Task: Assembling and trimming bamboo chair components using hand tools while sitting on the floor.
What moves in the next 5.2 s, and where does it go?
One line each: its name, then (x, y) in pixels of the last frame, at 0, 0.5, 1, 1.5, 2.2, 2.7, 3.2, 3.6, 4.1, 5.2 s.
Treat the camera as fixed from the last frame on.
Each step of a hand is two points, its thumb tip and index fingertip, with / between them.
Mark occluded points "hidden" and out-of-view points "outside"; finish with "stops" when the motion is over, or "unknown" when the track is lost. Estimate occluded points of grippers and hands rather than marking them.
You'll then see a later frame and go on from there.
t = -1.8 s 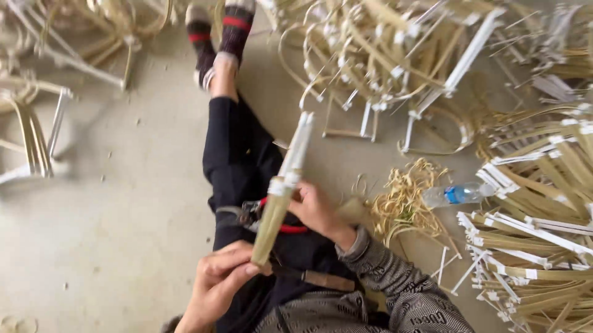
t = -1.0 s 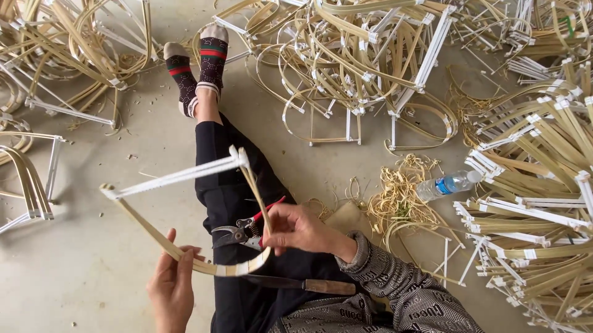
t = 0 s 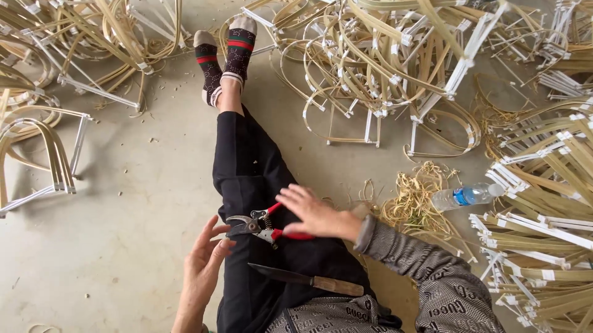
red-handled pruning shears: (261, 225) (269, 234) (267, 225) (270, 222) (287, 221) (279, 220) (270, 219) (265, 224) (266, 243) (266, 243)
splayed bamboo frame with white crossbars: (42, 157) (42, 157) (42, 157) (47, 176) (177, 237) stops
U-shaped bamboo frame with white crossbar: hidden hidden hidden hidden hidden hidden (82, 155) (41, 228) (201, 219) (253, 221)
U-shaped bamboo frame with white crossbar: hidden hidden hidden hidden hidden hidden (83, 182) (154, 195) stops
U-shaped bamboo frame with white crossbar: hidden hidden hidden hidden hidden hidden (101, 194) (187, 185) stops
left hand: (226, 241)/(216, 217) (203, 235)/(196, 216) (129, 208)/(95, 200) (114, 179)/(92, 164) (78, 144)/(57, 140) outside (135, 204)/(139, 196) (81, 244)/(85, 225) (185, 304)/(214, 287) (197, 246)/(200, 218)
right hand: (283, 229)/(278, 195) (290, 248)/(273, 216) (295, 234)/(279, 204) (296, 236)/(281, 204) (307, 220)/(302, 204) (319, 222)/(315, 210) (286, 232)/(280, 199) (279, 237)/(271, 206) (288, 239)/(268, 219) (295, 303)/(293, 276)

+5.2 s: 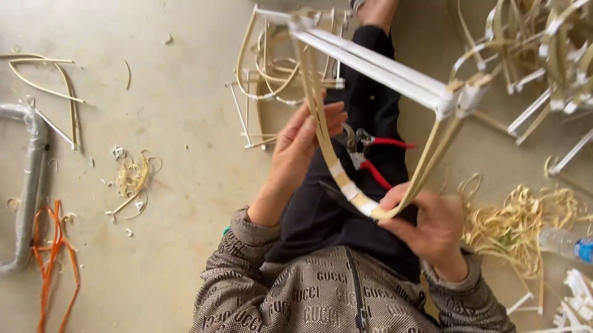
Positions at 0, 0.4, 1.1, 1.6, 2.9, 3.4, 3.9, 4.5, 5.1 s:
red-handled pruning shears: (363, 151) (363, 151) (363, 151) (363, 151) (356, 147) (466, 167) (421, 177) (378, 190) (394, 155)
U-shaped bamboo frame with white crossbar: (380, 120) (364, 145) (318, 179) (345, 194) (317, 229) (315, 247) (318, 257) (310, 253) (328, 163)
left hand: (309, 119)/(320, 92) (317, 115)/(324, 89) (296, 110)/(297, 84) (316, 181)/(349, 169) (338, 182)/(353, 172) (339, 178)/(352, 171) (345, 187)/(359, 178) (350, 200)/(364, 191) (274, 119)/(283, 99)
right hand: (384, 218)/(396, 195) (345, 243)/(349, 230) (326, 258)/(310, 220) (363, 171)/(356, 161) (355, 173)/(371, 128) (442, 158)/(454, 141) (415, 181)/(428, 149) (379, 201)/(374, 166) (368, 178)/(398, 129)

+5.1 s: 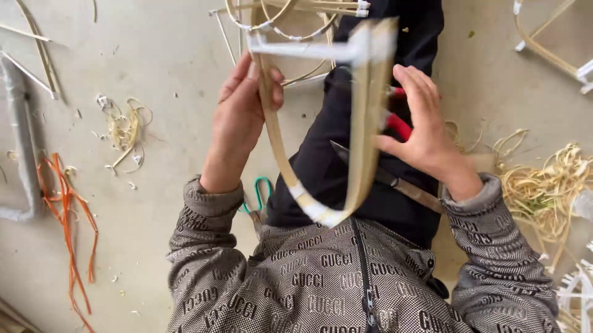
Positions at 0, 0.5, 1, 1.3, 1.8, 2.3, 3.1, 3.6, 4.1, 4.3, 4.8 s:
red-handled pruning shears: (393, 109) (362, 121) stops
knife with wooden handle: (391, 180) (391, 180) (391, 180) (391, 180) hidden hidden (349, 160) (397, 191) (388, 227) (383, 223) (414, 225)
U-shaped bamboo frame with white crossbar: (320, 120) (399, 100) (396, 90) (391, 105) (363, 112) (359, 98) (299, 96) (339, 124) (371, 146) (361, 149) (329, 133)
left hand: (251, 70)/(261, 44) (353, 190)/(360, 117) (312, 132)/(312, 90) (327, 118)/(325, 77) (318, 119)/(323, 90) (333, 127)/(340, 101) (272, 129)/(275, 104) (310, 152)/(323, 141) (323, 160)/(338, 147) (321, 159)/(339, 147) (286, 147)/(300, 130)
right hand: (366, 135)/(401, 74) (406, 102)/(399, 85) (451, 144)/(459, 113) (417, 206)/(440, 157) (397, 196)/(426, 153) (363, 184)/(360, 155) (345, 166)/(348, 157) (395, 148)/(382, 128) (358, 163)/(351, 137) (353, 162)/(344, 135) (370, 137)/(361, 121)

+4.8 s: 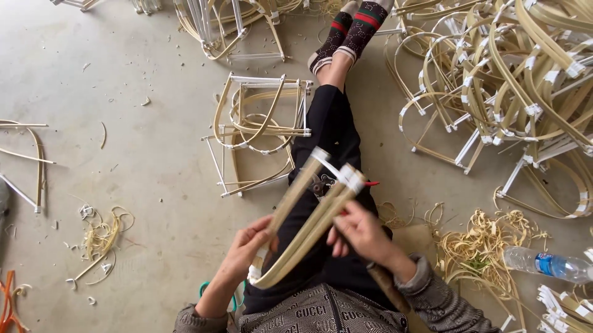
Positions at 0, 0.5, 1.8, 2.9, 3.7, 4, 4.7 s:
knife with wooden handle: (372, 268) (333, 274) stops
U-shaped bamboo frame with white crossbar: (306, 220) (286, 185) (335, 216) (415, 202) (520, 83) (523, 104) (469, 265)
left hand: (271, 233)/(282, 219) (245, 214)/(238, 190) (308, 241)/(316, 233) (319, 234)/(327, 209) outside/(381, 329) outside (263, 197)/(278, 181)
right hand: (338, 220)/(329, 209) (326, 220)/(321, 211) (344, 209)/(339, 209) (373, 198)/(363, 199) (545, 139)/(529, 142) (408, 166)/(402, 160) (352, 206)/(361, 181)

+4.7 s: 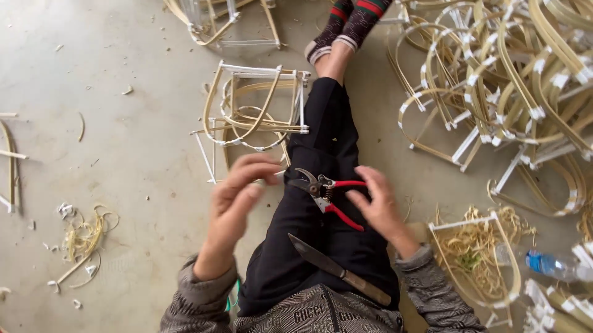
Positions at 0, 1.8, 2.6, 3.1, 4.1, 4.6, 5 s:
red-handled pruning shears: (324, 193) (324, 193) (314, 179) (360, 164) (323, 207) (355, 185) (358, 187)
U-shaped bamboo frame with white crossbar: (241, 104) (241, 104) (184, 88) (317, 145) (331, 218) (287, 259) (297, 261)
left hand: (260, 190)/(275, 172) (237, 161)/(235, 151) (182, 156)/(184, 149) (257, 211)/(267, 210) (314, 175)/(314, 147) (310, 198)/(321, 185) (313, 209)/(324, 200)
right hand: (350, 194)/(359, 169) (446, 127)/(453, 115) (327, 203)/(327, 173) (348, 175)/(343, 167) (314, 207)/(316, 206) (359, 202)/(365, 180) (362, 216)/(357, 183)

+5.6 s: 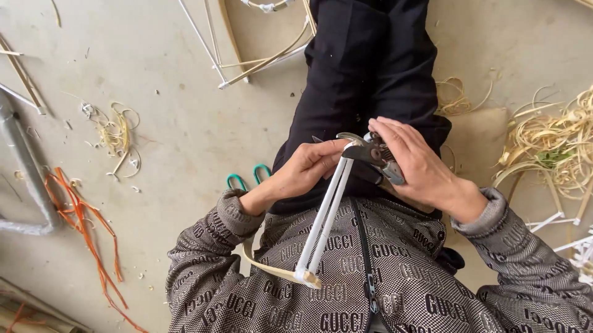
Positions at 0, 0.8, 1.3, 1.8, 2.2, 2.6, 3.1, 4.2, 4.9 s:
red-handled pruning shears: (372, 154) (394, 128) (369, 142) (395, 163) (582, 185) (396, 137) (345, 161) stops
knife with wooden handle: (382, 183) (382, 183) (382, 183) (382, 183) (382, 183) (382, 183) (382, 183) (341, 177) (396, 208)
U-shaped bamboo frame with white crossbar: (301, 222) (296, 149) (317, 203) (301, 219) (324, 248) (296, 164) (335, 122) (288, 131) (339, 181)
left hand: (341, 157)/(357, 143) (248, 162)/(243, 114) (305, 161)/(317, 126) (329, 149)/(343, 125) (336, 162)/(353, 147) (277, 105)/(282, 78) (256, 94)/(252, 61) (268, 142)/(277, 125) (314, 172)/(330, 162)
right hand: (377, 168)/(375, 118) (360, 151)/(360, 129) (341, 155)/(337, 148) (373, 168)/(373, 146) (504, 135)/(544, 103) (383, 153)/(404, 106) (403, 168)/(388, 138) (338, 189)/(332, 167) (359, 159)/(348, 150)

